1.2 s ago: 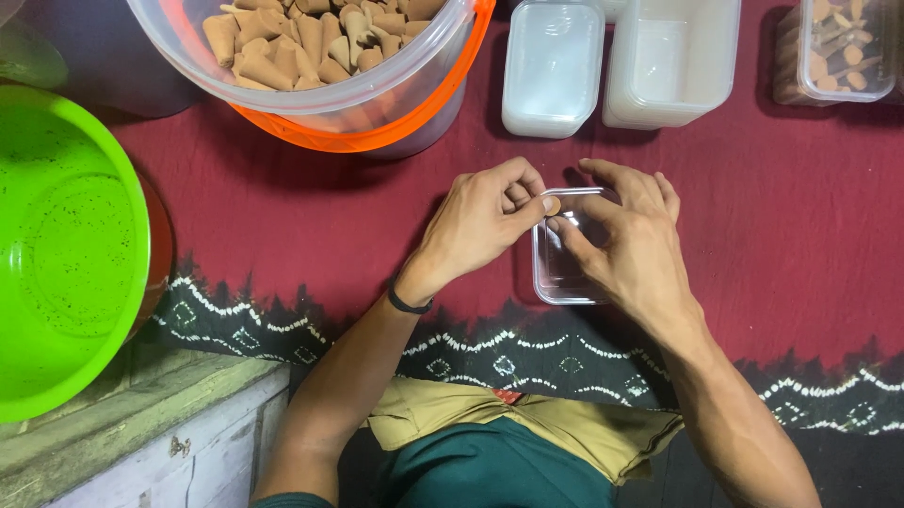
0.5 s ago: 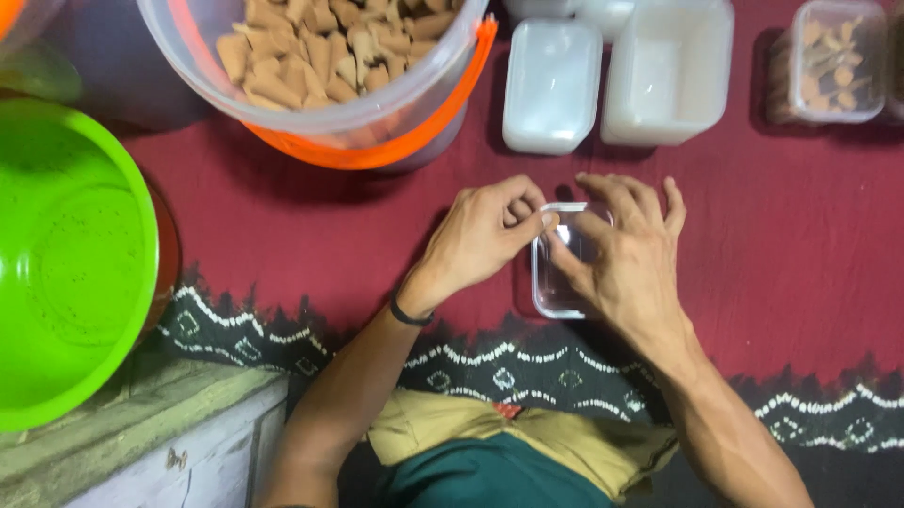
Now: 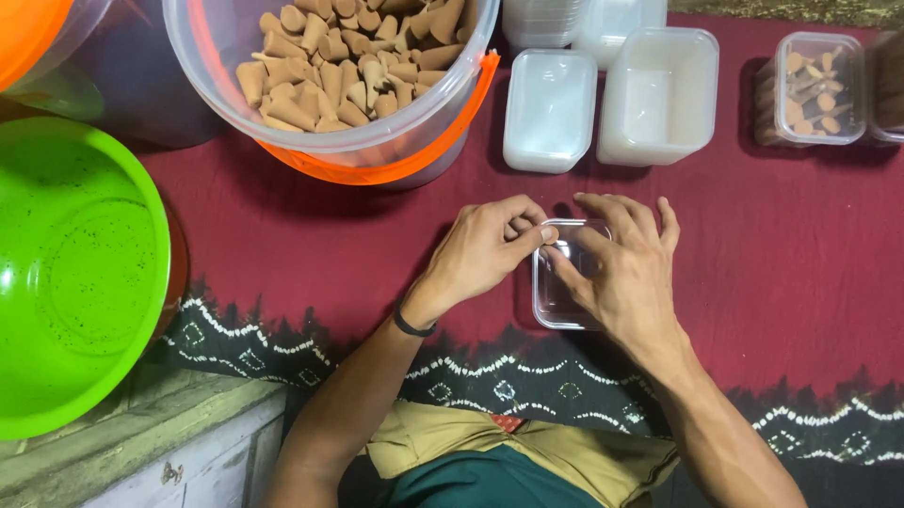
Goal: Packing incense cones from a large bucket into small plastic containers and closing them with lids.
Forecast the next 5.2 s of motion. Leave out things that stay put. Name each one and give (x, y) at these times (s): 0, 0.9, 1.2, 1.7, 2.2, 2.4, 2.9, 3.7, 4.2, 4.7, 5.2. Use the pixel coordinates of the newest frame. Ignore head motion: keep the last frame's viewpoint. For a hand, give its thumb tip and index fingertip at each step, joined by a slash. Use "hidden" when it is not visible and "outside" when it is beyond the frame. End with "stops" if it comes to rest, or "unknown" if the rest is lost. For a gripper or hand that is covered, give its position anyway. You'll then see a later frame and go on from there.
tan incense cone: (549, 234) (616, 229) (601, 233) (567, 243) (558, 246) (554, 245) hidden hidden hidden hidden hidden
left hand: (545, 231)/(549, 226) (540, 209)/(538, 216) (542, 214)/(539, 217) (540, 217)/(536, 223) (541, 224)/(539, 226) stops
right hand: (549, 250)/(564, 243) (607, 237)/(618, 232) (601, 243)/(612, 236) (578, 252)/(584, 239) (560, 258)/(571, 246) (554, 252)/(569, 244) (564, 257)/(566, 234) (564, 252)/(576, 234) stops

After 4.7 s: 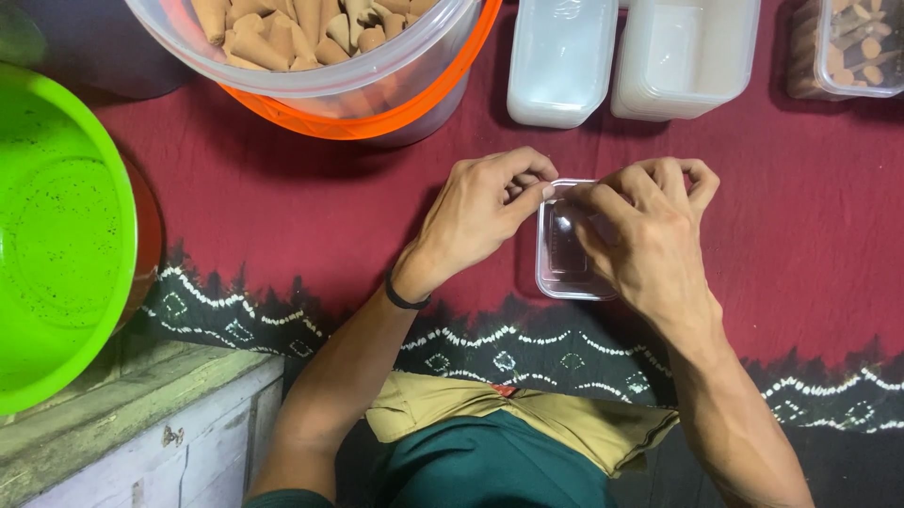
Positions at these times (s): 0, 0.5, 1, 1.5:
right hand: (574, 214)/(582, 192) (576, 211)/(586, 193) (575, 213)/(579, 188) (624, 189)/(622, 177)

